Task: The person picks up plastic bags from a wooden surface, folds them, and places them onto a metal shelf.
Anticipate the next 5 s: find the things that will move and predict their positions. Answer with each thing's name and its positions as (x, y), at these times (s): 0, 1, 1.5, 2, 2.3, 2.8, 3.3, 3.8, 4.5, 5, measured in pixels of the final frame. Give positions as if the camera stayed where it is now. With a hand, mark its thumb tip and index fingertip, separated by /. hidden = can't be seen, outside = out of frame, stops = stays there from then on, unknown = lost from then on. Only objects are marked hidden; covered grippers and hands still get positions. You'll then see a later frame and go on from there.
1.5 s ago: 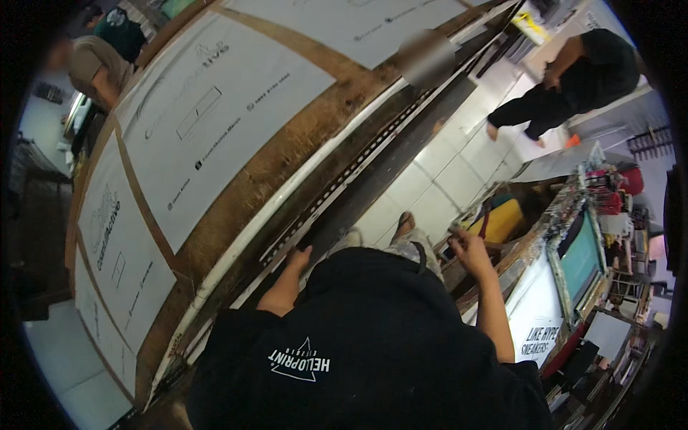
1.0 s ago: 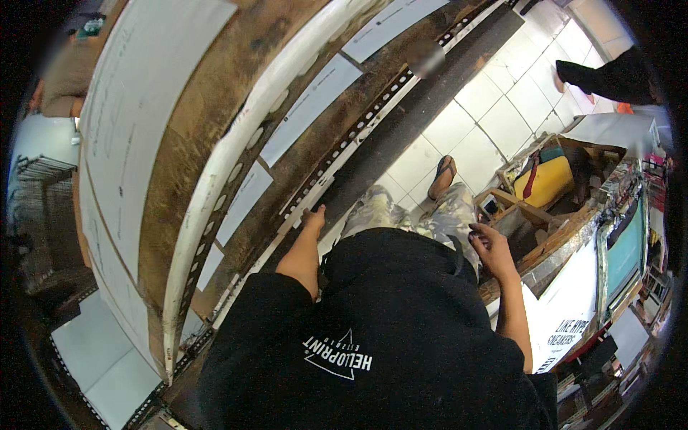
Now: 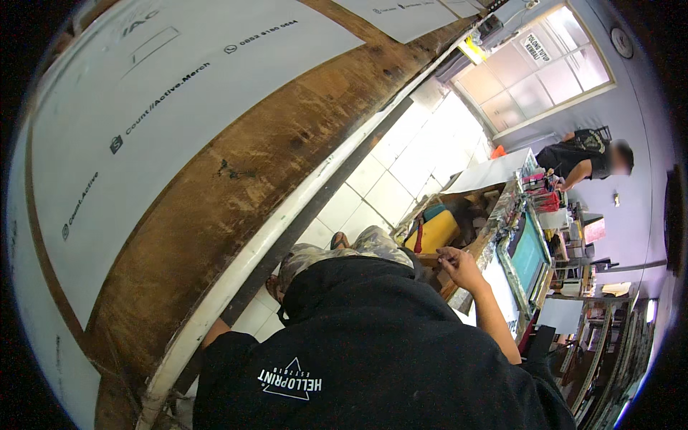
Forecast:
stack of white printed plastic bags: hidden hidden hidden (237, 287) (243, 299) (320, 270) (501, 212) outside outside outside
left hand: (217, 279)/(209, 288) (220, 284)/(214, 289) (215, 290)/(211, 293) (225, 312)/(222, 308) (230, 329)/(225, 320) (332, 309)/(331, 300) (460, 308)/(440, 295) (297, 55)/(261, 48) (274, 15)/(205, 38) (252, 18)/outside
right hand: (442, 261)/(441, 251) (440, 258)/(438, 248) (441, 253)/(437, 244) (345, 245)/(344, 245) (310, 244)/(306, 267) (325, 274)/(315, 279) (523, 201)/(533, 169) outside outside (421, 33)/(415, 18)

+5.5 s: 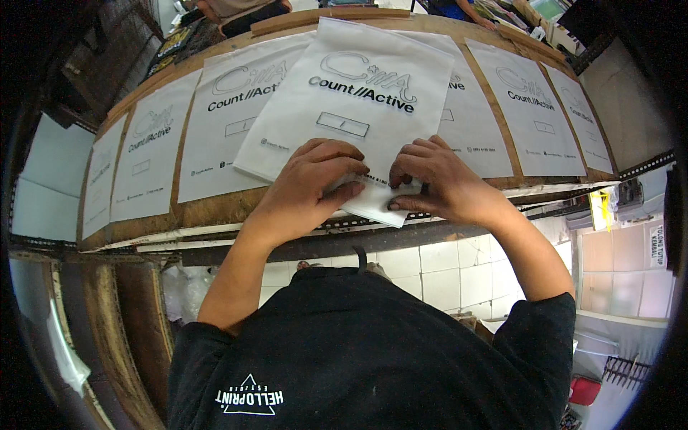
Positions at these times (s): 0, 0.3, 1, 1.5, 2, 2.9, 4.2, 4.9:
left hand: (361, 189)/(365, 171) (366, 183)/(365, 158) (346, 151)/(342, 146) (346, 147)/(334, 153) (369, 158)/(357, 150) (359, 160)/(346, 151) (349, 151)/(331, 152) (348, 151)/(335, 150)
right hand: (397, 206)/(402, 186) (391, 161)/(400, 154) (398, 194)/(406, 180) (401, 200)/(409, 177) (391, 155)/(397, 148) (389, 157)/(400, 151) (399, 153)/(409, 141) (402, 189)/(405, 180)

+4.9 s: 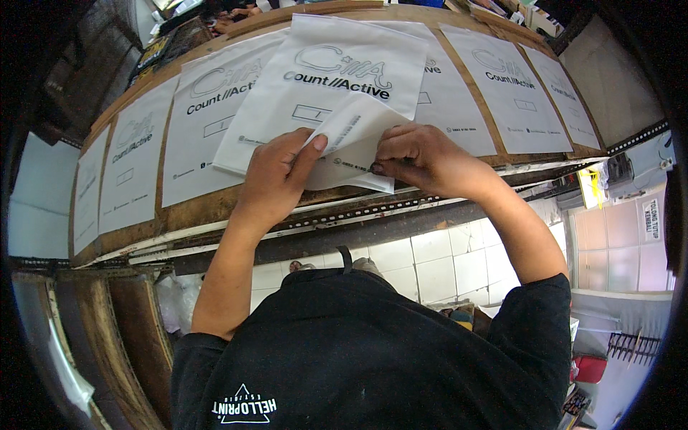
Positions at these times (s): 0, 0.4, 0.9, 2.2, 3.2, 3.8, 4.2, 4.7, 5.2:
stack of white printed plastic bags: (327, 104) (325, 102) (326, 104) (300, 69) (69, 356) (60, 370) (64, 361) (57, 366) (52, 343)
left hand: (323, 140)/(312, 142) (330, 144)/(317, 144) (343, 182)/(328, 147) (306, 278)/(288, 234) (62, 352)/(56, 341) unknown
right hand: (382, 175)/(384, 165) (369, 125)/(378, 122) (433, 107)/(421, 107) outside (45, 280)/(32, 268) (71, 275)/(54, 243) (85, 280)/(78, 226) (100, 313)/(95, 266) (155, 346)/(137, 314)

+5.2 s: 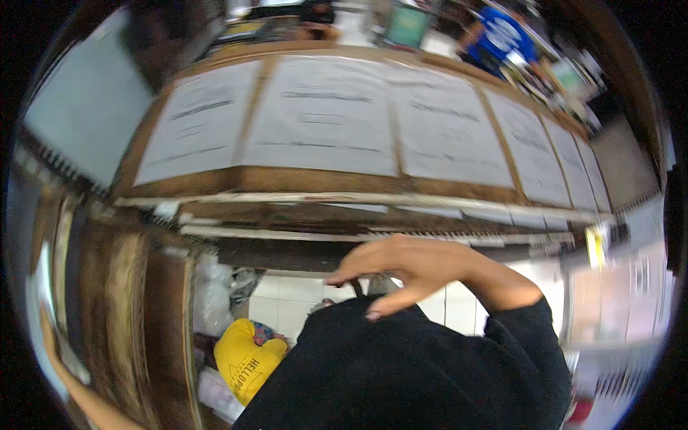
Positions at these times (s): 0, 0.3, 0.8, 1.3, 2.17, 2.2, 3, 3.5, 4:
stack of white printed plastic bags: hidden hidden (393, 239) (393, 239) (393, 239) (393, 239) (395, 238) (399, 244) (442, 290)
left hand: (64, 279)/(48, 272) (229, 274)/(214, 256) (306, 279)/(297, 276) (357, 269)/(346, 270) (360, 233)/(338, 229) (361, 232)/(338, 229) (366, 234)/(353, 228) (363, 240)/(356, 235) (402, 285)/(400, 284)
right hand: (374, 321)/(332, 281) (406, 309)/(387, 275) (442, 295)/(444, 287) (441, 304)/(442, 305) (394, 331)/(395, 330) (393, 333)/(394, 331) (392, 335)/(394, 332) (399, 326)/(400, 324) (433, 326)/(406, 318)

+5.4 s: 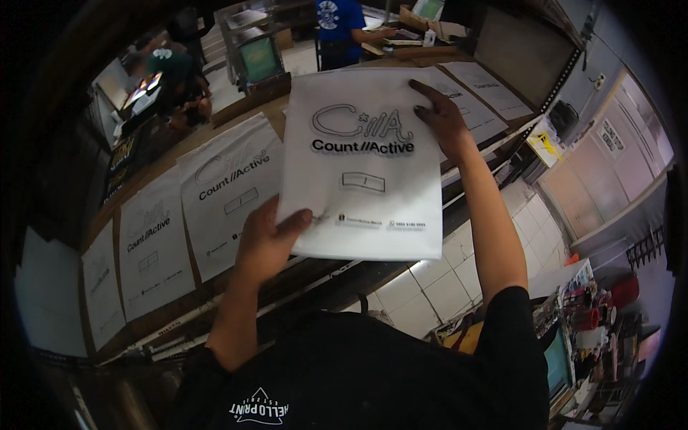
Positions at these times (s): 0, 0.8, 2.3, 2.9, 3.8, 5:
stack of white printed plastic bags: (363, 163) (340, 165) (334, 171) stops
left hand: (307, 213)/(298, 197) (284, 199)/(261, 184) (361, 195)/(350, 192) (347, 184)/(336, 194) (348, 183)/(334, 194) (353, 189)/(339, 195)
right hand: (417, 112)/(412, 87) (398, 185)/(395, 169) (398, 196)/(399, 190) (405, 212)/(403, 196) (407, 213)/(406, 197) (410, 174)/(410, 158)

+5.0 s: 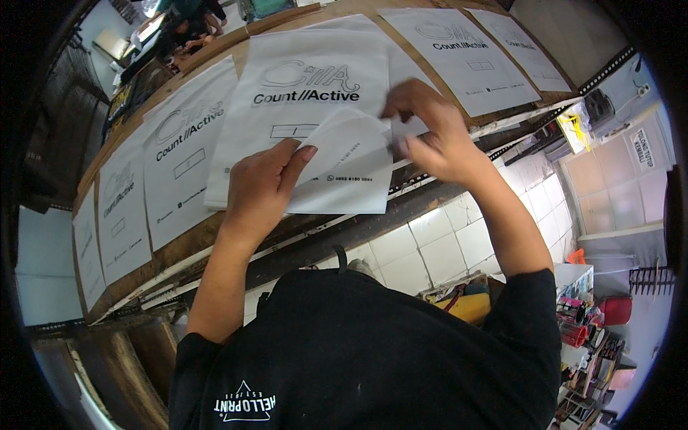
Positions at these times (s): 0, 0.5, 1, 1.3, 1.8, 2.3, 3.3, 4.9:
stack of white printed plastic bags: (302, 121) (304, 121) (305, 121) (307, 120) (304, 119) (299, 112) (157, 216) (98, 403)
left hand: (309, 152)/(295, 157) (309, 149)/(294, 156) (306, 149)/(296, 153) (320, 166)/(307, 154) (311, 152)/(300, 151) (317, 188)/(327, 158) (201, 319)/(126, 289) unknown
right hand: (384, 141)/(390, 118) (383, 181)/(384, 166) (376, 160)/(372, 152) (361, 131)/(366, 124) (399, 187)/(406, 187) (428, 117)/(404, 113) (190, 68)/(156, 18) (151, 316)/(132, 303)

